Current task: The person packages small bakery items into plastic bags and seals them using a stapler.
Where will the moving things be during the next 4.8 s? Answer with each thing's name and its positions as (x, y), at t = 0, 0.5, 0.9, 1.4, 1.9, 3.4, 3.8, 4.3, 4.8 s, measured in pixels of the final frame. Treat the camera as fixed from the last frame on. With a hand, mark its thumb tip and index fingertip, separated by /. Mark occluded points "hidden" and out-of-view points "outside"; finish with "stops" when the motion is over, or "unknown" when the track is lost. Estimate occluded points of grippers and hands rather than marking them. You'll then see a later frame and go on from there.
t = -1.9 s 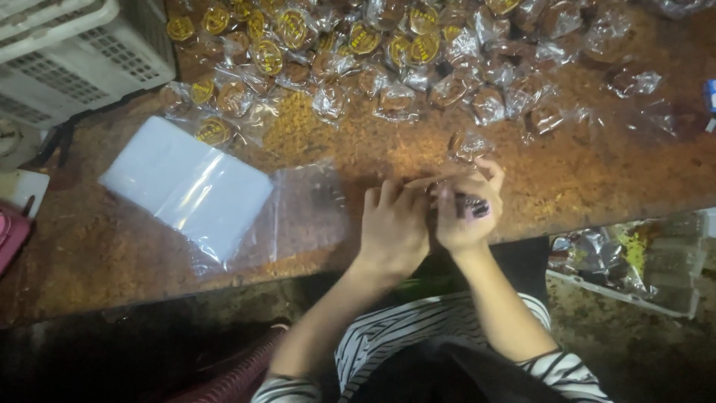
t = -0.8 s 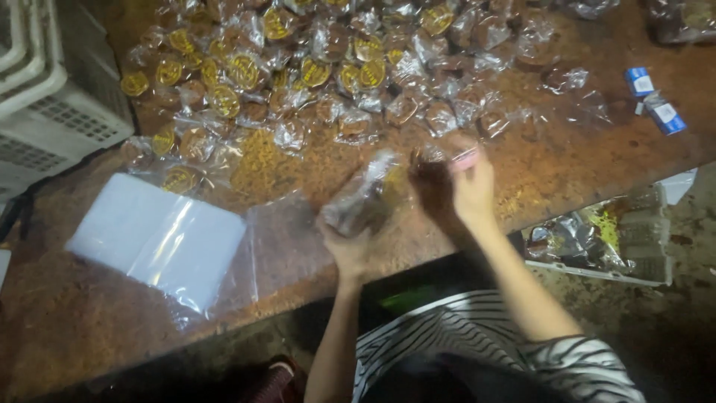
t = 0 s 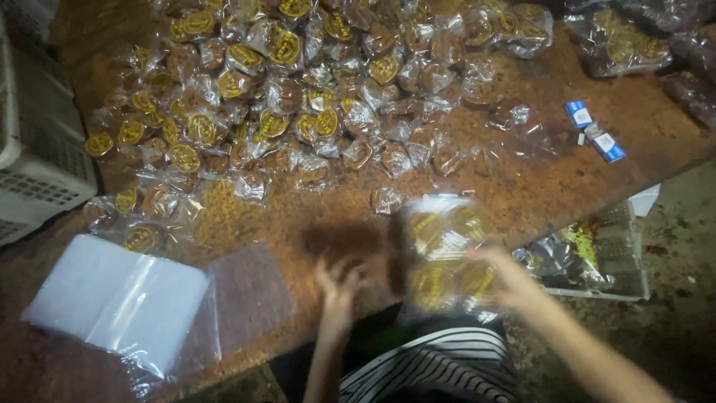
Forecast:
pink and metal stapler: (434, 211) (446, 198) (446, 198) (459, 197) (486, 207) stops
clear bag packed with round cakes: (450, 255) (508, 32) stops
clear plastic bag: (248, 297) (248, 297) (250, 287) (240, 288) (239, 294) (253, 233) (257, 243) (285, 241) (300, 245)
wrapped round cake with yellow label: hidden hidden hidden hidden hidden (326, 195) (343, 247) (310, 254) (294, 241)
left hand: (353, 272)/(325, 251) (262, 298)/(240, 290) (256, 298)/(226, 289) (299, 287)/(255, 265) (259, 290)/(262, 289) (312, 270)/(308, 263) (311, 279)/(302, 268) (344, 285)/(340, 255) (318, 301)/(321, 280)
right hand: (492, 296)/(466, 254) (465, 60)/(454, 85) (397, 219)/(405, 197) (435, 150)/(439, 148) (323, 140)/(316, 109) (346, 218)/(331, 176) (358, 258)/(351, 236) (315, 239)/(318, 234) (291, 244)/(297, 216)

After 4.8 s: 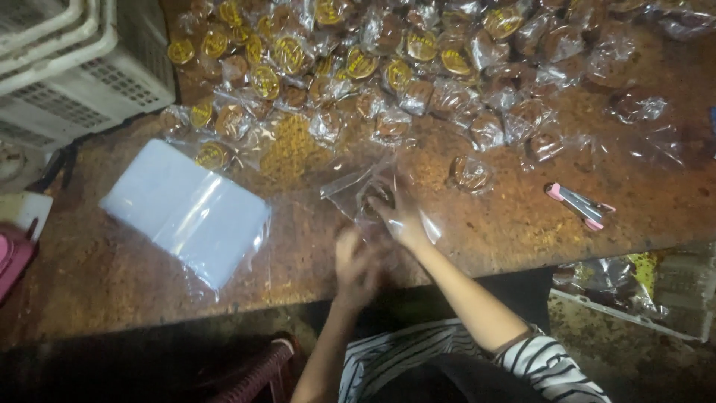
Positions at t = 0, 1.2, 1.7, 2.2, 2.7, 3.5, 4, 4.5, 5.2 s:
clear plastic bag: (378, 201) (383, 217) (384, 219) (385, 221) (386, 215) (387, 213) (389, 204) (401, 206) (389, 190)
wrapped round cake with yellow label: (377, 196) (349, 204) stops
wrapped round cake with yellow label: hidden hidden (446, 74) (443, 168) (440, 251) (373, 207) hidden hidden (361, 150)
left hand: (381, 262)/(388, 242) (413, 268)/(424, 256) (405, 274)/(412, 242) (408, 258)/(407, 251) (422, 259)/(431, 233) (442, 297)/(477, 274) (410, 187)/(409, 154) (403, 185)/(411, 152) (365, 162)/(354, 141)
right hand: (362, 198)/(372, 170) (475, 72)/(432, 65) (436, 78)/(448, 73) (377, 147)/(365, 117) (435, 244)/(419, 233) (393, 221)/(401, 219) (400, 197)/(417, 187) (390, 202)/(399, 200) (384, 178)/(378, 166)

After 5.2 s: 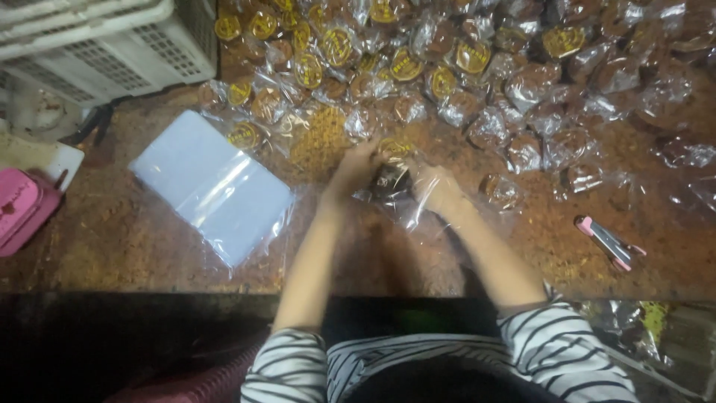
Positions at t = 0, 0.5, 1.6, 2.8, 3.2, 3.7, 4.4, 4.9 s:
clear plastic bag: (414, 196) (413, 210) (414, 227) (405, 213) (413, 214) (413, 218) (407, 211) (407, 219)
wrapped round cake with yellow label: hidden hidden (481, 128) (535, 228) (548, 283) (554, 302) (424, 245) (412, 221)
left hand: (397, 164)/(389, 142) (392, 173)/(392, 145) (382, 141)/(358, 119) (463, 281)/(456, 285) (441, 318)/(446, 274) (422, 280)/(419, 285) (450, 292)/(463, 285) (401, 195)/(408, 166)
right hand: (413, 183)/(408, 171) (391, 207)/(396, 200) (483, 105)/(478, 101) (530, 232)/(546, 210) (588, 284)/(540, 250) (588, 307)/(528, 259) (452, 228)/(443, 215) (411, 203)/(428, 180)

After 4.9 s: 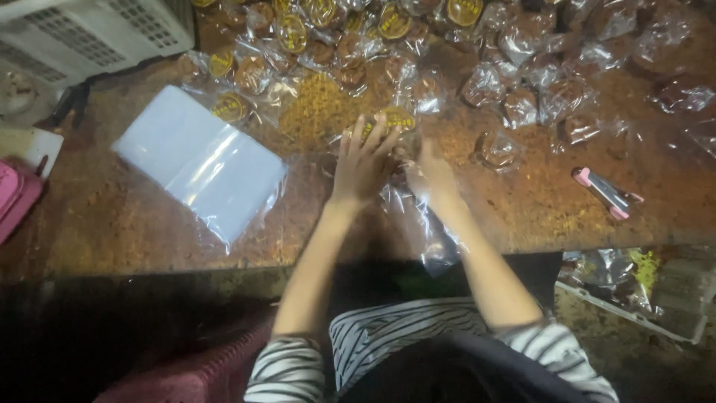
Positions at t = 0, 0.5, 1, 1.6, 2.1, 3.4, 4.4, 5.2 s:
clear plastic bag: (403, 185) (399, 179) (406, 182) (406, 182) (398, 176) (403, 170) (400, 176) (397, 180)
wrapped round cake with yellow label: (408, 184) (395, 163) (383, 144) stops
wrapped round cake with yellow label: hidden hidden hidden (411, 42) (513, 176) (434, 172) hidden (415, 155)
left hand: (395, 159)/(401, 127) (395, 164)/(405, 139) (382, 132)/(387, 98) (371, 60)/(348, 55) (443, 251)/(457, 245) (437, 173)/(450, 151) (411, 188)/(427, 164) (403, 79)/(384, 61)
right hand: (406, 168)/(421, 144) (393, 174)/(395, 183) (436, 66)/(424, 61) (403, 58)/(413, 34) (496, 193)/(505, 175) (435, 171)/(448, 164) (448, 219)/(449, 209) (507, 24)/(536, 26)

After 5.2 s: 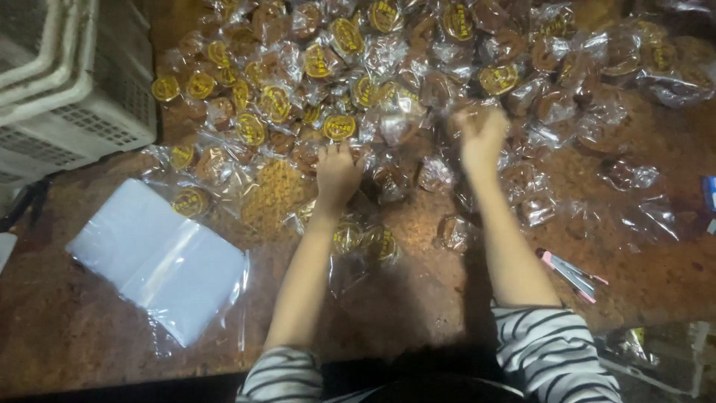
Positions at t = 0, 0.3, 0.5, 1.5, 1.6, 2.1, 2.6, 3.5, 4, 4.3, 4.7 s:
clear plastic bag: (364, 263) (364, 263) (364, 263) (361, 258) (363, 253) (361, 248) (362, 248) (370, 260) (359, 248) (343, 229) (367, 232)
wrapped round cake with yellow label: (314, 216) (314, 216) (314, 216) (314, 216) (314, 216) (314, 216) (314, 216) (314, 216) (314, 216) (299, 225) hidden
wrapped round cake with yellow label: (349, 198) (349, 198) (349, 198) (349, 198) (349, 198) (349, 198) (349, 198) (349, 198) (349, 198) (329, 198) hidden
wrapped round cake with yellow label: (347, 237) (347, 237) (347, 237) (347, 237) (347, 237) (347, 237) (347, 237) (347, 237) (347, 237) (335, 228) hidden
wrapped round cake with yellow label: (381, 243) (381, 243) (381, 243) (381, 243) (381, 243) (381, 243) (381, 243) (381, 243) (381, 243) (372, 220) hidden
wrapped round cake with yellow label: hidden hidden (505, 172) (430, 308) (405, 295) (369, 281) (358, 272) hidden hidden hidden hidden
left hand: (366, 159)/(347, 142) (375, 156)/(357, 149) (385, 173)/(360, 151) (404, 343)/(408, 318) (409, 345)/(419, 327) (397, 345)/(392, 359) (363, 315)/(353, 314) (376, 292)/(365, 245) (366, 295)/(371, 266) (373, 301)/(372, 267) (348, 285)/(285, 230)
right hand: (458, 115)/(487, 112) (447, 149)/(462, 130) (467, 186)/(500, 158) (426, 291)/(421, 290) (413, 294)/(417, 274) (364, 276)/(382, 287) (379, 304)/(376, 299) (444, 327)/(433, 334) (370, 306)/(377, 274) (366, 262)/(375, 243) (346, 286)/(321, 279)

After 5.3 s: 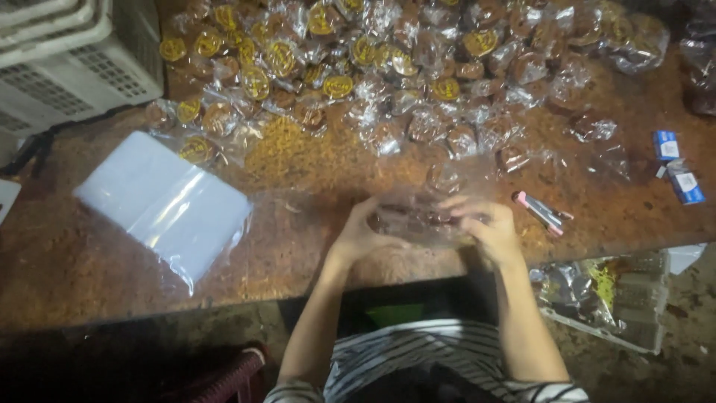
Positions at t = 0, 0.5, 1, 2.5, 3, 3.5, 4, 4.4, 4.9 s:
pink and metal stapler: (541, 212) (541, 212) (541, 212) (541, 212) (541, 212) (549, 189) (459, 204) (461, 193) (445, 193)
clear plastic bag: (420, 218) (430, 208) (442, 200) (425, 235) (438, 222) (430, 197) (422, 197) (425, 200) (415, 198)
left hand: (413, 252)/(406, 206) (443, 185)/(443, 183) (442, 198)/(442, 198) (427, 226)/(432, 231) (432, 224)/(424, 215) (412, 201)/(424, 182) (421, 211)/(422, 203) (411, 217)/(412, 207) (410, 216)/(408, 215)
right hand: (450, 226)/(447, 215) (439, 232)/(445, 201) (455, 215)/(452, 217) (444, 248)/(437, 227) (449, 221)/(447, 214) (560, 181)/(559, 168) (428, 195)/(436, 189) (443, 188)/(442, 189) (447, 197)/(421, 190)

